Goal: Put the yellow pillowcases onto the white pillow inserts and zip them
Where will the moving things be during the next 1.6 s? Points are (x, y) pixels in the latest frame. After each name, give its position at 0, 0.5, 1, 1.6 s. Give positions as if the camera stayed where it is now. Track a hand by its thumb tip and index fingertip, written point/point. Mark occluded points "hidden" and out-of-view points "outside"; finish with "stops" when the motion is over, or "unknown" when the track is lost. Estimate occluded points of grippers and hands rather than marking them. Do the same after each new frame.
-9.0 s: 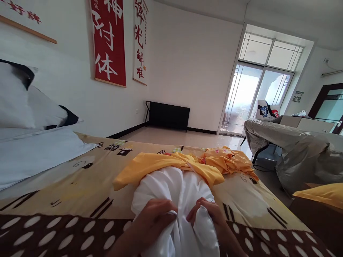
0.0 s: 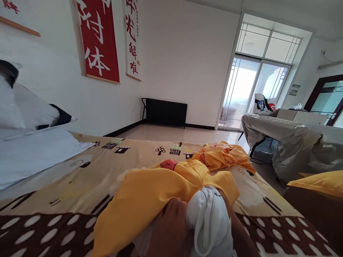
white pillow insert: (208, 221) (198, 207) (202, 217) (199, 214)
yellow strawberry-print pillowcase: (158, 193) (159, 188) (156, 192) (177, 169)
left hand: (185, 225)/(186, 220) (185, 216)/(181, 209) (180, 211)/(177, 220) (176, 212)/(189, 188)

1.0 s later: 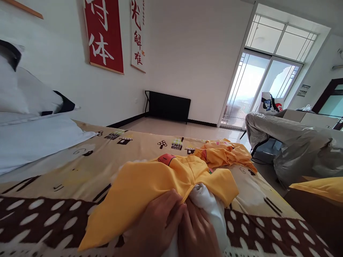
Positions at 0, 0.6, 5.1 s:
white pillow insert: (204, 214) (200, 211) (170, 214)
yellow strawberry-print pillowcase: (158, 186) (180, 164) (154, 154)
left hand: (182, 207)/(178, 216) (177, 207)/(191, 184) (138, 194)/(141, 199)
right hand: (183, 222)/(178, 203) (218, 179)/(214, 177) (204, 190)/(203, 184)

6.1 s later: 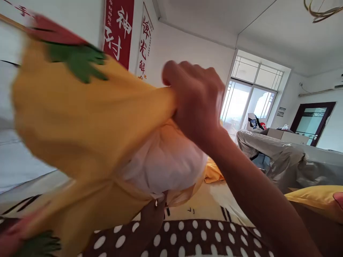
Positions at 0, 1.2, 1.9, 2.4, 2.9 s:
white pillow insert: (163, 163) (157, 225) (171, 246) outside (182, 251)
yellow strawberry-print pillowcase: (94, 132) (134, 184) (154, 201) (171, 207) (209, 191)
right hand: (185, 76)/(174, 90) (172, 189)/(162, 175) unknown

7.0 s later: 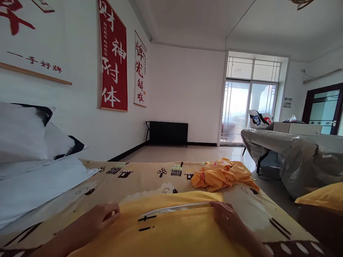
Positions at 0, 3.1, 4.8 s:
white pillow insert: (171, 210) outside outside
yellow strawberry-print pillowcase: (169, 230) (170, 219) (192, 190)
left hand: (122, 208)/(112, 220) (92, 201)/(90, 205) (160, 110)/(158, 106)
right hand: (216, 218)/(208, 207) (262, 160)/(264, 163) (166, 104)/(169, 104)

